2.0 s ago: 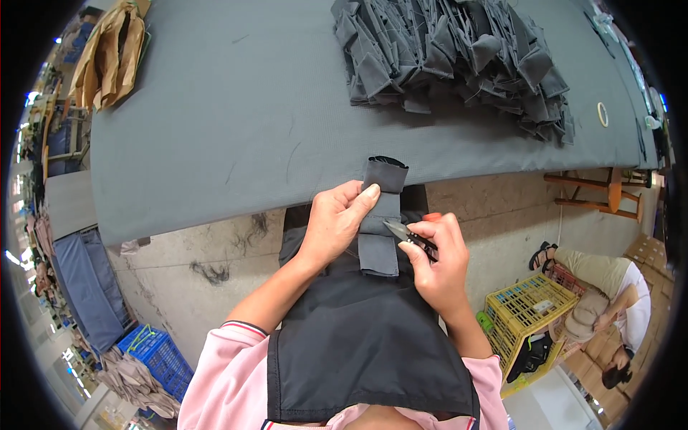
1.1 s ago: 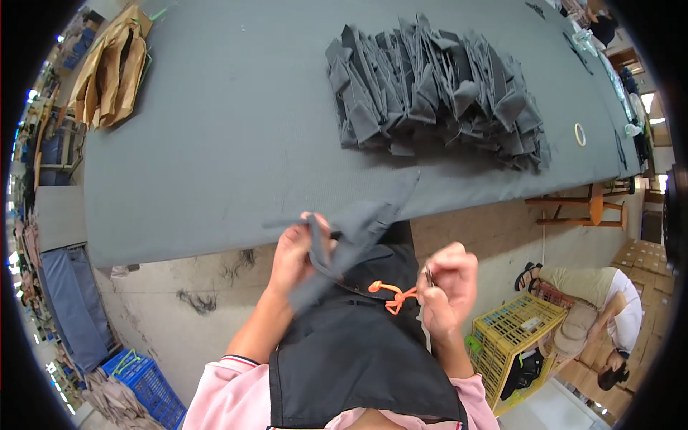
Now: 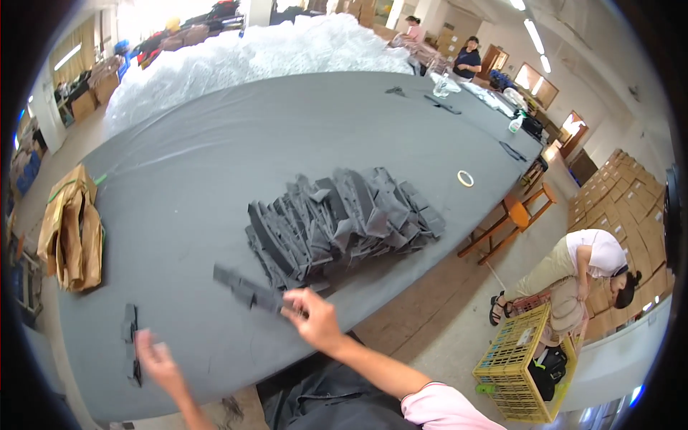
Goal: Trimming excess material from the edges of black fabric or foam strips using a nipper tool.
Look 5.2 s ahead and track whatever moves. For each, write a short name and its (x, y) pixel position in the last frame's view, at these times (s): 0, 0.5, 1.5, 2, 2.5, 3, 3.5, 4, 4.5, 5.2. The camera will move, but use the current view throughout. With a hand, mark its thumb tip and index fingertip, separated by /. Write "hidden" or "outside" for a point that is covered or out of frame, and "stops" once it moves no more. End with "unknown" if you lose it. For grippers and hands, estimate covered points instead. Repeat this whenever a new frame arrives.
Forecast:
dark gray fabric strip: (256, 293) (297, 335) (316, 357) (312, 373) (313, 376) (312, 382) (314, 385) (316, 402) (321, 408) (314, 400)
thread nipper with orange cord: (297, 312) (310, 319) (335, 332) (332, 349) (328, 352) (334, 355) (345, 363) (330, 382) (337, 381) (346, 381)
left hand: (167, 350)/(152, 332) (302, 334)/(283, 305) (297, 326)/(312, 339) (293, 335)/(307, 353) (298, 339)/(310, 355) (311, 347)/(318, 367) (316, 351)/(320, 369) (332, 373)/(328, 389) (338, 384)/(335, 398) (328, 372)/(323, 390)
right hand: (287, 312)/(288, 299) (308, 337)/(314, 328) (324, 351)/(316, 340) (335, 356)/(331, 339) (333, 357)/(330, 346) (328, 362)/(324, 350) (342, 376)/(339, 363) (345, 376)/(331, 373) (347, 384)/(331, 386) (348, 387)/(337, 375)

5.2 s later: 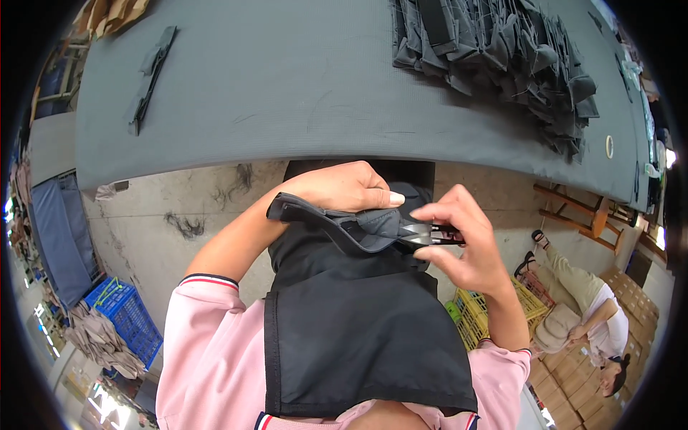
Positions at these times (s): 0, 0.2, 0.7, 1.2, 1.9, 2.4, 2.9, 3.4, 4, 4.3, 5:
dark gray fabric strip: (355, 227) (359, 222) (395, 186) (413, 150) (198, 92) outside (304, 98) (433, 131) (411, 125) (427, 112) (392, 115)
thread nipper with orange cord: (427, 233) (411, 234) (429, 224) hidden hidden (376, 203) (421, 200) (433, 155) (445, 165) (451, 170) (450, 187)
left hand: (403, 200)/(376, 219) (408, 195)/(378, 209) (409, 179)/(394, 177) (395, 197)/(398, 160) (231, 130)/(206, 109) outside (319, 142)/(310, 100) (418, 164)/(425, 142) (404, 166)/(407, 117) (420, 159)/(417, 122) (393, 158)/(386, 119)
right hand: (420, 243)/(422, 218) (405, 233)/(404, 221) (411, 218)/(410, 199) (426, 173)/(422, 165) (406, 179)/(399, 168) (369, 214)/(351, 186) (410, 201)/(412, 183) (431, 167)/(445, 142) (424, 145)/(423, 132) (427, 159)/(432, 139) (417, 172)/(423, 149)

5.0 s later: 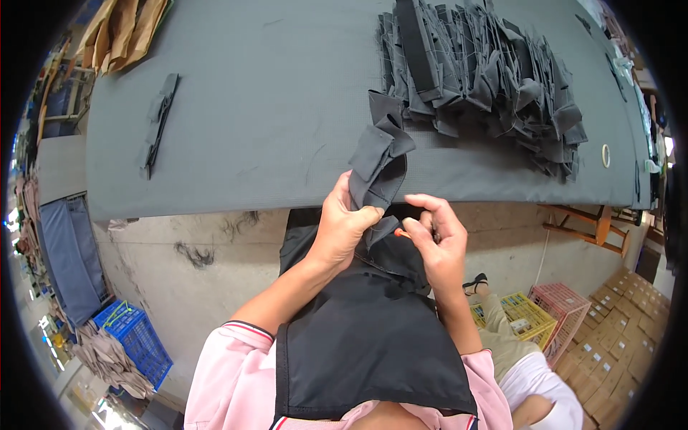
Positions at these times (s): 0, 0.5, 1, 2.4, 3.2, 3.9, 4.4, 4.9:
dark gray fabric strip: (380, 167) (376, 167) (383, 170) (374, 170) (376, 169) (334, 162) (333, 173) (334, 176)
thread nipper with orange cord: (434, 232) (422, 222) (402, 214) (405, 215) (401, 213) (373, 225) (365, 237) (361, 242)
left hand: (381, 209)/(375, 170) (379, 209)/(371, 168) (380, 214)/(374, 170) (373, 211)/(364, 173) (376, 212)/(363, 171) (323, 163)/(355, 167) (306, 158)/(366, 166) (307, 166)/(368, 175)
right hand: (403, 221)/(409, 198) (404, 225)/(420, 200) (410, 223)/(414, 207) (403, 218)/(413, 212) (400, 220)/(409, 209) (355, 229)/(365, 215) (365, 241)/(373, 227) (360, 246)/(366, 234)

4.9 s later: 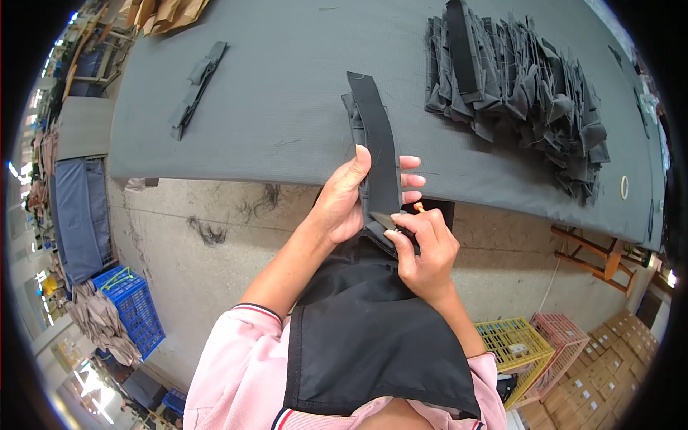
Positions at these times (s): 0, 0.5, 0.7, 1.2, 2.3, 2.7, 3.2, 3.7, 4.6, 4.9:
dark gray fabric strip: (377, 156) (379, 153) (382, 155) (385, 161) (392, 169) (393, 174) (394, 178) (378, 182) (389, 197) (382, 201)
thread nipper with orange cord: (393, 225) (394, 224) (411, 204) (405, 213) (422, 212) (418, 216) (420, 223) (426, 218) (381, 223) (405, 227)
left hand: (355, 140)/(409, 162) (358, 145)/(410, 158) (365, 151)/(408, 150) (365, 157)/(405, 157) (373, 161)/(399, 159) (373, 166)/(397, 164) (379, 170)/(399, 167) (375, 178)/(406, 175) (396, 197)/(420, 194) (378, 181)/(401, 188)
right hand: (391, 229)/(400, 217) (395, 229)/(403, 218) (407, 207)/(418, 195) (406, 215)/(415, 206) (429, 223)/(436, 210) (423, 225)/(430, 211) (418, 228)/(428, 216) (416, 224)/(428, 211) (385, 229)/(392, 217) (388, 232)/(405, 215)

